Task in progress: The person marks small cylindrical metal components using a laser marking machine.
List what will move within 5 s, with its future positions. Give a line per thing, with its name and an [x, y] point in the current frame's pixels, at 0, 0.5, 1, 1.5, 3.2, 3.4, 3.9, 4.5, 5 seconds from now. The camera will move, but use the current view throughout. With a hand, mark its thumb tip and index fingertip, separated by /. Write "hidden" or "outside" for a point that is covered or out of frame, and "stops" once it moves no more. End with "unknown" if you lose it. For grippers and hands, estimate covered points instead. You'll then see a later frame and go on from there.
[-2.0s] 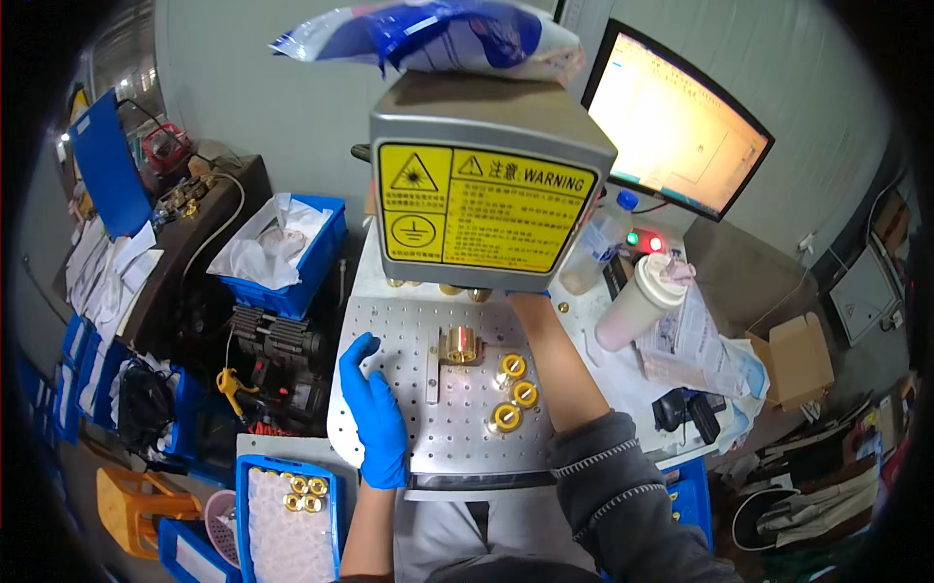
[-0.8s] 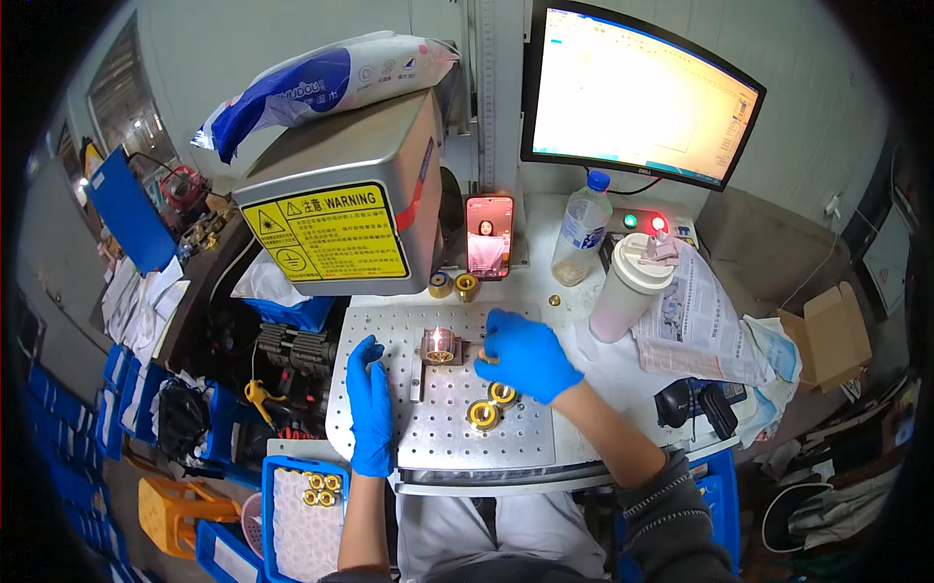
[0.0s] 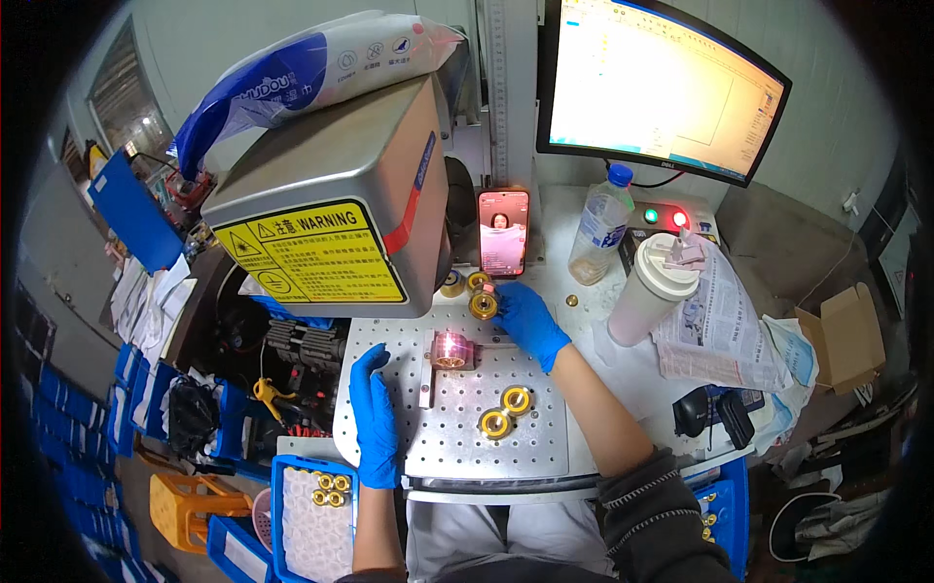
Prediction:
cylindrical brass fitting: [448, 350] [448, 350] [448, 350] [448, 350] [388, 358] stops
cylindrical brass fitting: [483, 303] [474, 310] [474, 310] [474, 310] [447, 339] [449, 344] stops
cylindrical brass fitting: [517, 401] [517, 401] [517, 401] [517, 401] [517, 401] [517, 401] [517, 401] [523, 385] [502, 349]
left hand: [377, 374]/[382, 352] [380, 376]/[385, 353] [378, 374]/[386, 354] [382, 375]/[388, 354] [403, 375]/[384, 353] [398, 371]/[381, 358] [377, 369]/[368, 359] [373, 367]/[368, 359] [366, 367]/[364, 360]
right hand: [489, 317]/[484, 295] [478, 287]/[479, 309] [477, 283]/[484, 311] [489, 286]/[484, 304] [447, 318]/[447, 324] [451, 326]/[449, 329] [468, 340]/[483, 337] [519, 377]/[530, 375] [491, 335]/[493, 342]

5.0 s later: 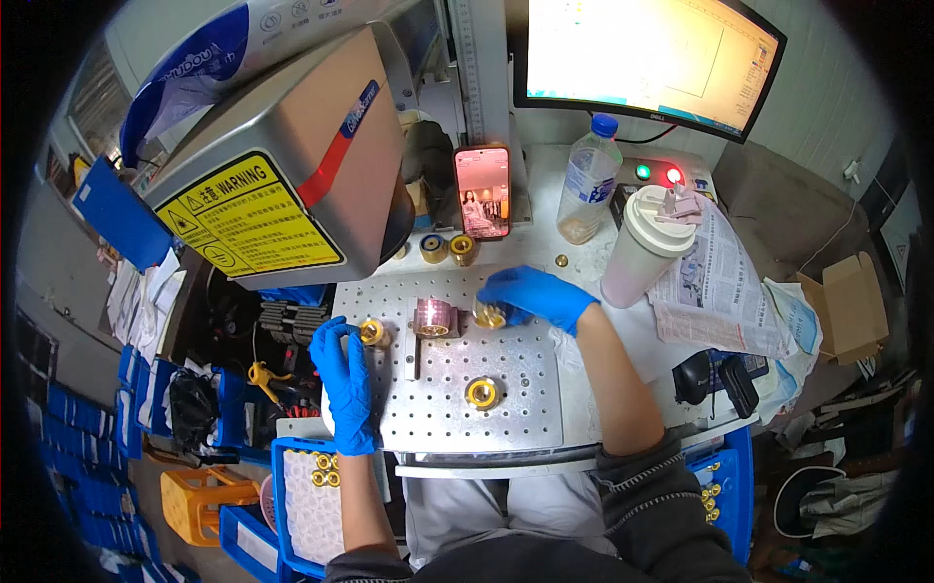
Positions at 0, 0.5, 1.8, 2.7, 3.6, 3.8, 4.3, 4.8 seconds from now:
cylindrical brass fitting: [432, 318] [432, 318] [432, 318] [432, 318] [392, 320] [389, 325] stops
cylindrical brass fitting: [490, 313] [473, 276] [463, 274] [465, 273] [443, 296] [438, 304] [436, 314] [434, 316]
left hand: [353, 339]/[351, 332] [365, 339]/[352, 324] [371, 344]/[346, 320] [377, 347]/[349, 320] [406, 333]/[382, 309] [403, 341]/[384, 317] [397, 346]/[383, 330] [381, 338]/[372, 330]
right hand: [480, 299]/[483, 307] [485, 254]/[471, 256] [480, 263]/[464, 265] [480, 264]/[466, 264] [456, 279]/[449, 281] [451, 286]/[447, 283] [442, 295]/[441, 294] [445, 291]/[459, 288]

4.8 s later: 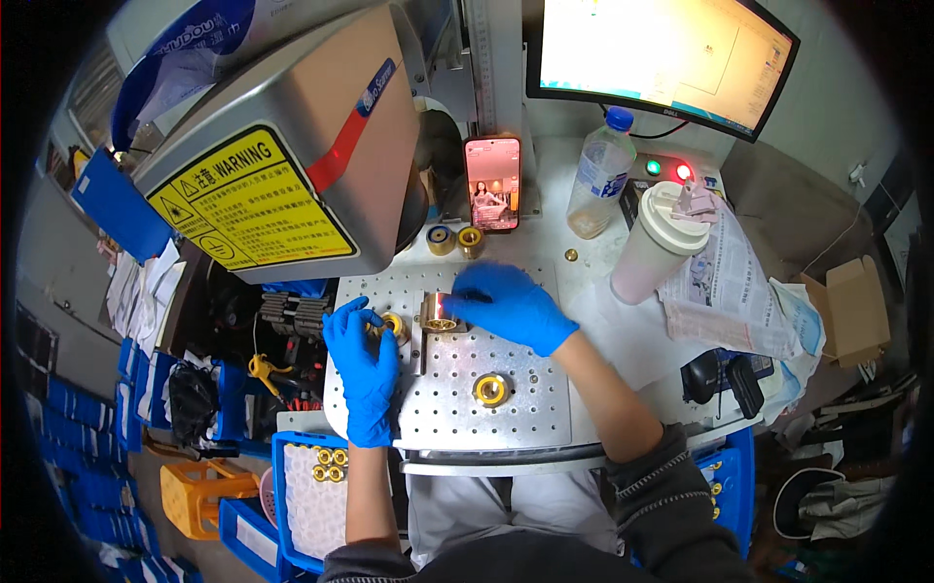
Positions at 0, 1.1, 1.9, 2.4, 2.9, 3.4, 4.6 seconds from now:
cylindrical brass fitting: [439, 310] [439, 310] [439, 310] [439, 310] [439, 310] [439, 310] [380, 369]
cylindrical brass fitting: [492, 389] [499, 367] [496, 272] [496, 274] [497, 275] [498, 275] [442, 299]
left hand: [385, 333]/[376, 325] [386, 330]/[377, 323] [384, 331]/[377, 322] [397, 331]/[390, 302] [406, 332]/[404, 306] [406, 333]/[402, 306] [396, 387]/[378, 372]
right hand: [452, 285]/[466, 282] [483, 360]/[505, 358] [510, 246]/[497, 249] [505, 249]/[493, 255] [506, 252]/[494, 256] [505, 250]/[494, 255] [440, 276]/[445, 287]

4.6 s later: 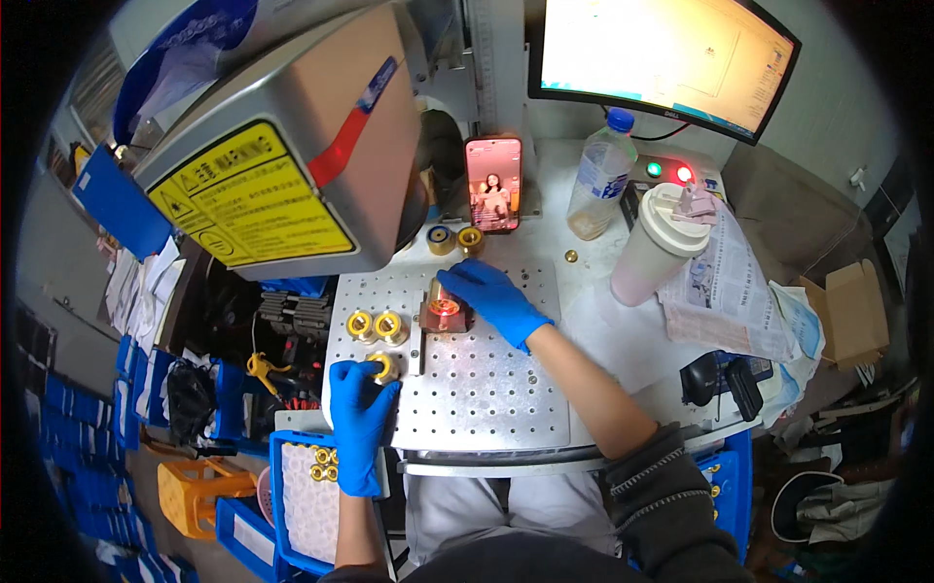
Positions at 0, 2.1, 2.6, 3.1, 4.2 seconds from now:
left hand: [397, 385]/[379, 370] [311, 333]/[307, 314] [328, 335]/[332, 319] [335, 336]/[338, 320] [338, 337]/[341, 319]
right hand: [442, 275]/[447, 286] [688, 507]/[699, 490] [694, 503]/[704, 489] [707, 527]/[709, 507] [483, 350]/[505, 344]

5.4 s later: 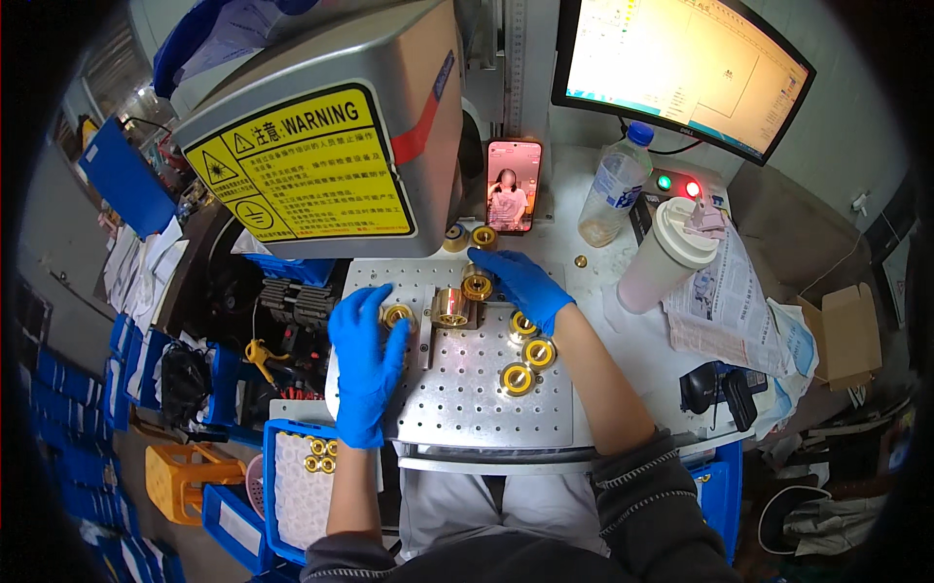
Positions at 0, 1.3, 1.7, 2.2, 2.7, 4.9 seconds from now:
cylindrical brass fitting: [370, 316] [370, 316] [369, 312] [373, 311] hidden [292, 442]
cylindrical brass fitting: [398, 318] [398, 318] [400, 317] [403, 322] [274, 413] [313, 444]
cylindrical brass fitting: [391, 356] [391, 356] [389, 353] [395, 354] [275, 437] [304, 461]
cylindrical brass fitting: [450, 306] [360, 342] hidden hidden hidden [287, 458]
cylindrical brass fitting: [477, 284] [447, 305] stops
left hand: [402, 325]/[387, 291] [359, 351]/[360, 323] [385, 351]/[393, 315] [383, 352]/[390, 322] [276, 425]/[276, 408] [394, 321]/[393, 303]
right hand: [474, 252]/[469, 266] [457, 285]/[448, 291] [466, 285]/[459, 287] [481, 266]/[473, 277] [507, 243]/[497, 241] [532, 298]/[540, 301]

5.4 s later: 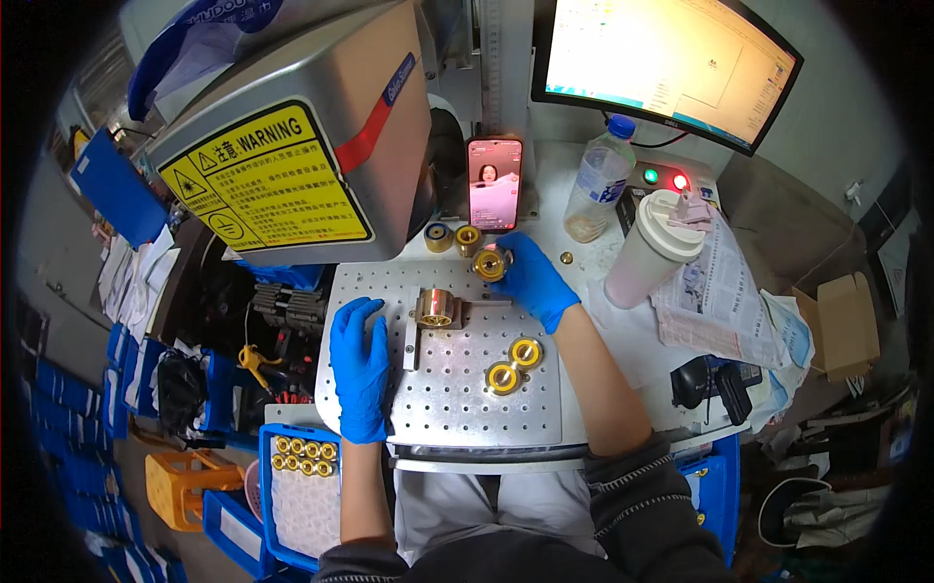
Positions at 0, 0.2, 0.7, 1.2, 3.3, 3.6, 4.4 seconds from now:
cylindrical brass fitting: [435, 306] [435, 306] [435, 306] [403, 294] [371, 316] [369, 314] [362, 319]
cylindrical brass fitting: [490, 264] [485, 267] [474, 259] [449, 275] [434, 306] stops
cylindrical brass fitting: [525, 353] [525, 353] [525, 353] [525, 353] [503, 262] [486, 261] [477, 265]
left hand: [380, 325]/[378, 308] [382, 325]/[380, 307] [397, 326]/[389, 301] [407, 316]/[390, 286] [360, 336]/[351, 321] [371, 334]/[355, 311] [372, 333]/[357, 303]
right hand: [490, 251]/[483, 246] [488, 245]/[477, 242] [488, 246]/[475, 247] [461, 255]/[452, 260] [516, 240]/[501, 238] [487, 260]/[483, 238] [490, 245]/[476, 245]

